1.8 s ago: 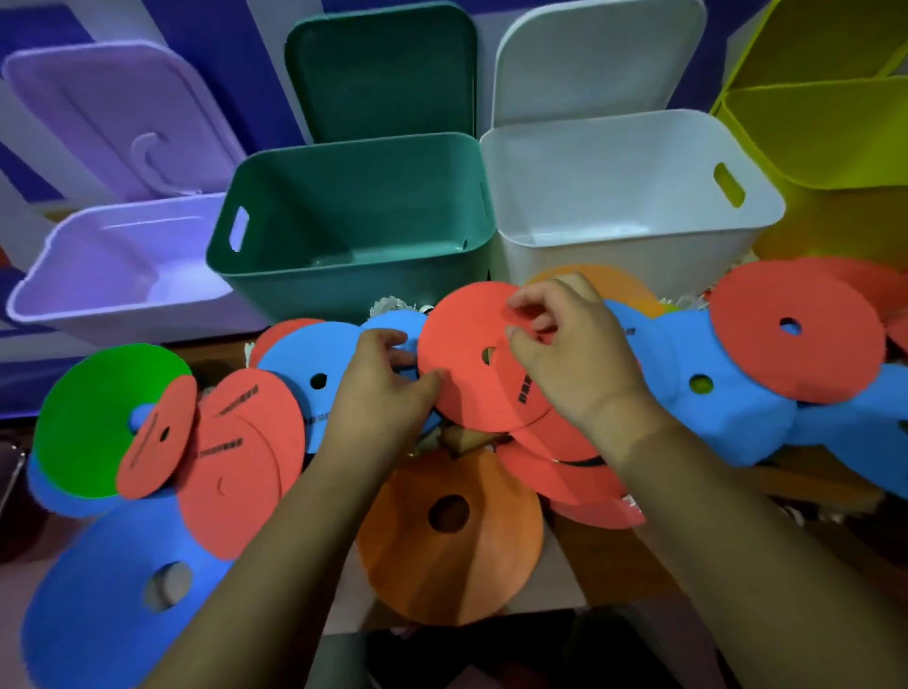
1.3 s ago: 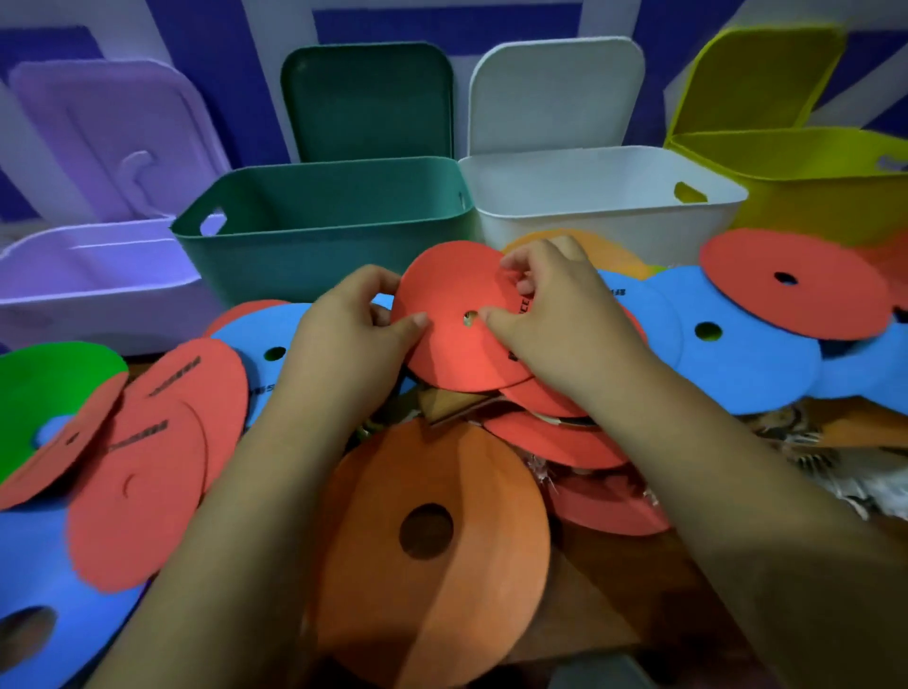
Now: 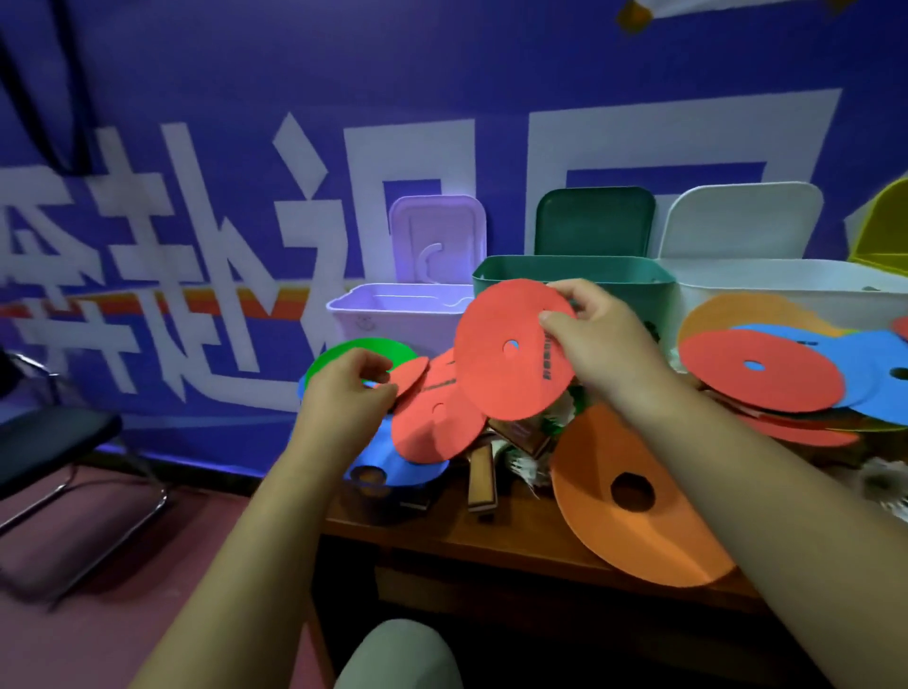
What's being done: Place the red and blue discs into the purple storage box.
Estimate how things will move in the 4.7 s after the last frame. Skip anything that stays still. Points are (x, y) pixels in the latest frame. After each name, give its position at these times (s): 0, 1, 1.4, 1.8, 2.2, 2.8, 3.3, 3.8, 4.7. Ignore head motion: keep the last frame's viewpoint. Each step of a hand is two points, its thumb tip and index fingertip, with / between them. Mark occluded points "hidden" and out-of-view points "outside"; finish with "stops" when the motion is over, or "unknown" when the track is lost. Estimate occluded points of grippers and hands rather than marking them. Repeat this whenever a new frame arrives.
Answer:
red flat disc: (512, 348) (464, 343) (468, 304) (473, 273) (442, 262) (441, 308) stops
red flat disc: (406, 378) (382, 356) (392, 262) (421, 289) (421, 289) hidden hidden hidden hidden
blue saucer cone: (383, 465) (383, 465) (383, 465) (383, 465) (383, 465) (383, 465) (364, 452) (343, 429) (485, 369)
green saucer cone: (362, 355) (362, 355) (362, 355) (362, 355) (362, 355) (362, 355) (362, 355) (362, 355) (375, 379)
left hand: (391, 389)/(392, 372) (394, 331)/(374, 361) (367, 253)/(380, 257) (367, 293)/(377, 297) (359, 319)/(360, 329) (337, 342)/(341, 352) (306, 424)/(302, 408) (302, 404)/(312, 414) (352, 395)/(351, 397)
right hand: (544, 319)/(531, 303) (489, 305)/(473, 294) (485, 272)/(476, 257) (493, 254)/(487, 233) (462, 249)/(450, 235) (430, 294)/(423, 301) (432, 358)/(410, 368) (361, 455)/(367, 454) (513, 325)/(513, 339)

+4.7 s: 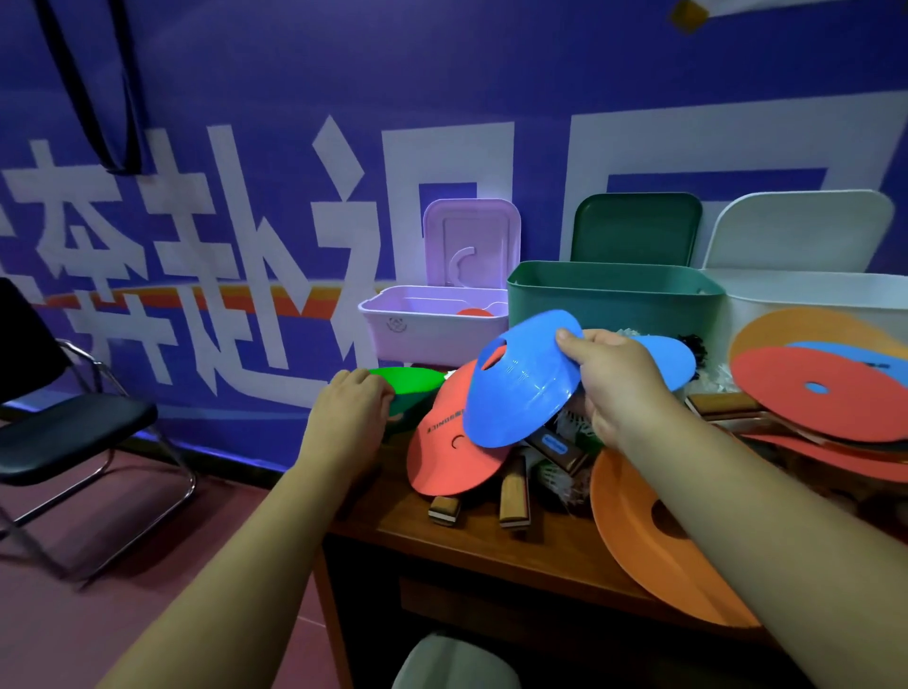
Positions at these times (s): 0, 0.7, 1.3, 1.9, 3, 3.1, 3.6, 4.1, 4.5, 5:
blue saucer cone: (521, 378) (514, 374) (520, 323) (795, 211) (850, 286) hidden hidden hidden hidden hidden
green saucer cone: (404, 382) (411, 386) (425, 350) (700, 245) hidden hidden hidden hidden hidden hidden
red flat disc: (817, 391) (817, 391) (817, 391) (817, 391) (817, 391) (817, 391) (805, 397) (813, 399) (794, 334) (566, 277)
blue flat disc: (858, 357) (858, 357) (858, 357) (858, 357) (858, 357) (858, 357) (901, 392) (904, 395) (893, 350) (659, 295)
left hand: (383, 398)/(382, 400) (386, 363)/(387, 366) (399, 288)/(404, 280) (676, 218)/(673, 230) (798, 289)/(802, 291) (790, 300)/(790, 287) (798, 364)/(743, 343) (790, 366)/(748, 354) (747, 274)/(747, 288) (517, 239)/(529, 244)
right hand: (552, 333)/(552, 349) (536, 325)/(535, 340) (546, 285)/(539, 290) (858, 227)/(841, 243) outside/(896, 257) outside/(881, 277) outside (895, 367)/outside (898, 291)/(907, 296) (712, 237)/(707, 261)

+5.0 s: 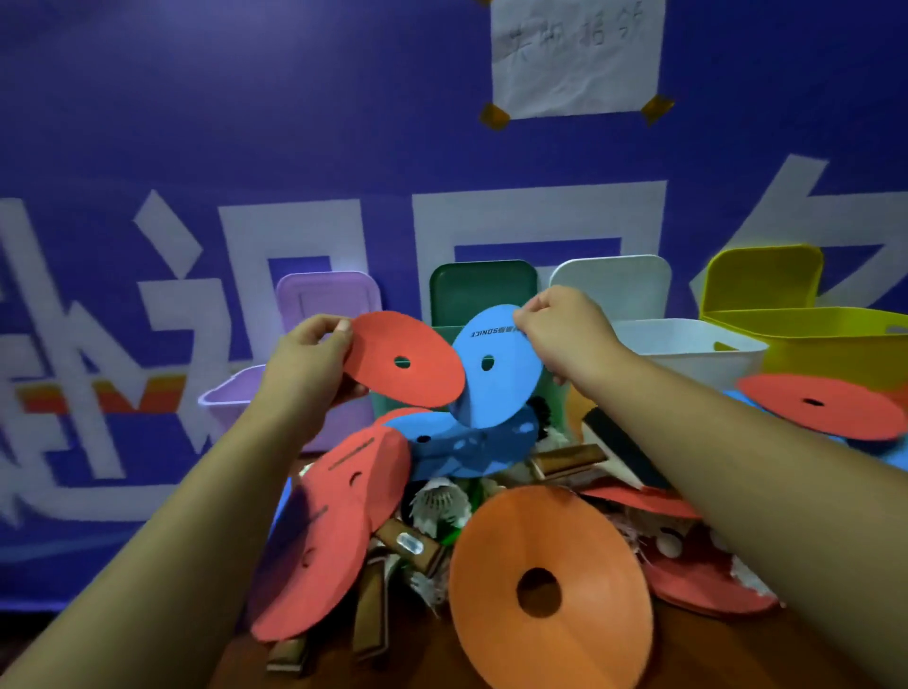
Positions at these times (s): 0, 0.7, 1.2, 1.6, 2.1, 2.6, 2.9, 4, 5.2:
blue saucer cone: (282, 504) (282, 504) (282, 504) (282, 504) (206, 534) (266, 512) (237, 527) (234, 426) (424, 332)
red flat disc: (403, 359) (293, 387) (312, 388) hidden hidden hidden hidden hidden hidden
blue flat disc: (495, 365) (384, 351) (327, 344) (324, 389) stops
red flat disc: (306, 561) (306, 561) (306, 561) (306, 561) (306, 561) (306, 561) (306, 561) (294, 502) hidden
left hand: (349, 325)/(362, 329) (268, 383)/(266, 370) (243, 416)/(252, 416) (267, 463)/(269, 475) (252, 526)/(257, 534) (237, 517)/(263, 513) (251, 536)/(262, 513) (234, 513)/(247, 508) (309, 410)/(324, 385)
right hand: (526, 313)/(527, 332) (401, 324)/(396, 321) (353, 349)/(336, 335) (327, 381)/(314, 387) (358, 441)/(334, 453) (325, 554)/(334, 485) (327, 527)/(328, 479) (289, 415)/(280, 424) (477, 329)/(468, 324)

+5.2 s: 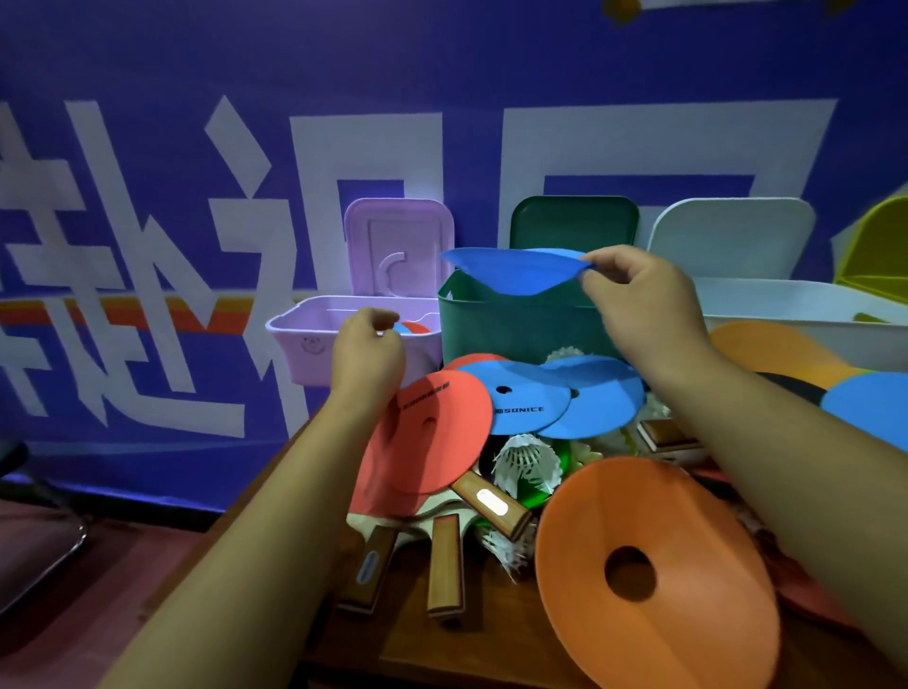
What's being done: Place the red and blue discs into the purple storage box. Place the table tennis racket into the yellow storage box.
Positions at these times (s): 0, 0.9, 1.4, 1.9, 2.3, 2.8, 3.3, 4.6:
blue flat disc: (596, 395) (596, 395) (590, 372) (606, 339) (648, 339) outside (855, 432) (354, 279)
blue flat disc: (868, 405) (868, 405) (868, 405) outside outside outside (859, 398) (495, 335)
left hand: (385, 345)/(401, 320) (683, 403)/(668, 395) (716, 404)/(651, 407) (605, 371)/(623, 316) (626, 352)/(661, 289) (857, 427)/outside outside (304, 296)/(316, 290)
right hand: (590, 268)/(577, 262) (793, 326)/(755, 299) (797, 413)/(830, 398) (875, 446)/outside (907, 433)/(841, 424) outside outside (529, 287)/(520, 290)

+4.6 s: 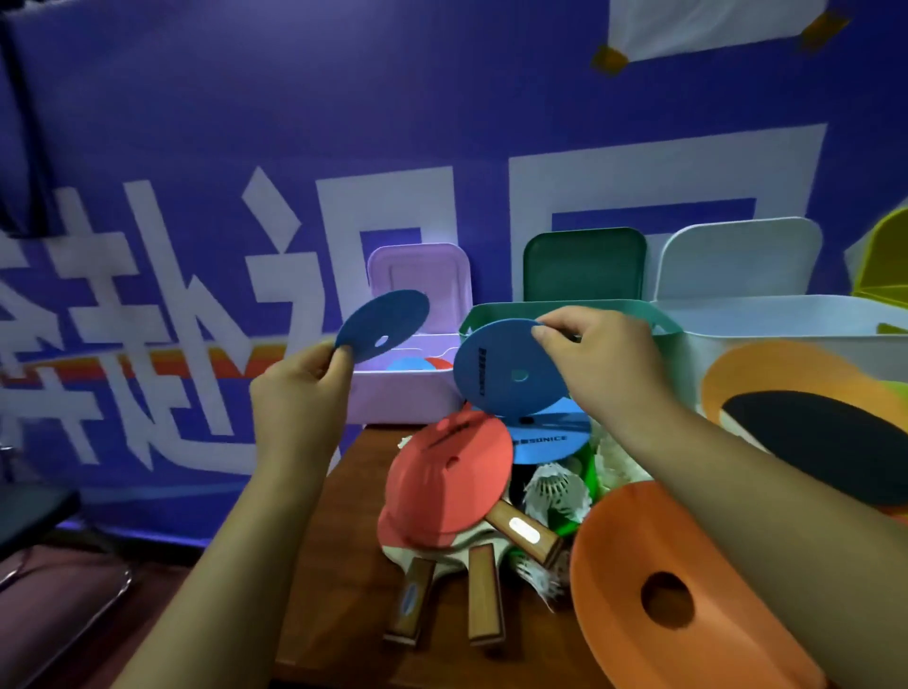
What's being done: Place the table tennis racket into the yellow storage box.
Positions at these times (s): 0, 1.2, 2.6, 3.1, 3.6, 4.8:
blue flat disc: (382, 325) (394, 363) hidden hidden hidden hidden
blue flat disc: (514, 368) (380, 312) hidden hidden hidden hidden
red flat disc: (453, 466) (453, 466) (438, 425) (416, 393) (399, 356) (417, 362)
blue flat disc: (549, 433) (549, 433) (538, 428) (494, 367) (458, 363) (428, 355)
left hand: (340, 344)/(349, 338) (372, 408)/(375, 377) (413, 387)/(410, 381) (376, 363)/(378, 364) (357, 365)/(358, 358) (395, 392)/(404, 402)
right hand: (542, 323)/(534, 326) (410, 292)/(405, 291) (502, 421)/(522, 384) (502, 313)/(496, 311) (488, 329)/(484, 319) (453, 339)/(435, 340)

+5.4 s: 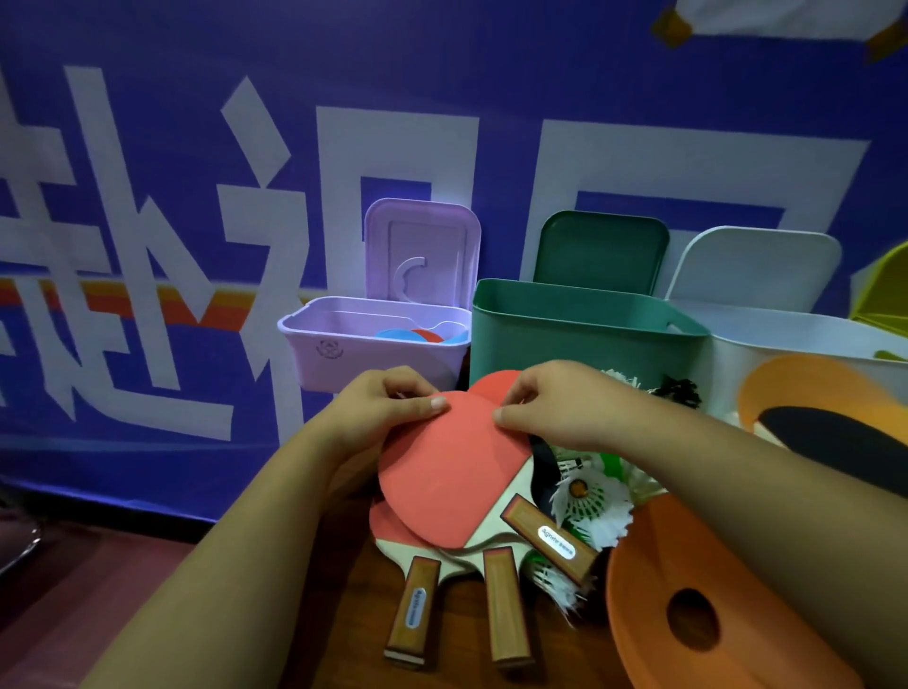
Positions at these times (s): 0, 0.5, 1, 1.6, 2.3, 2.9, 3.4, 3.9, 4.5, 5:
red-faced table tennis racket: (465, 475) (457, 389) (552, 334) (651, 376) (800, 384) outside outside outside outside outside
black-faced table tennis racket: (494, 547) (494, 547) (494, 547) (557, 521) (672, 423) outside outside outside outside hidden
left hand: (446, 405)/(441, 408) (377, 315)/(410, 336) (432, 412)/(415, 440) (515, 468)/(458, 457) (503, 296)/(483, 315) outside/(888, 314) outside (901, 301)/outside outside outside
right hand: (493, 413)/(509, 424) (503, 362)/(510, 384) (592, 331)/(592, 334) (683, 367)/(673, 365) (830, 368)/(809, 376) outside outside outside outside outside

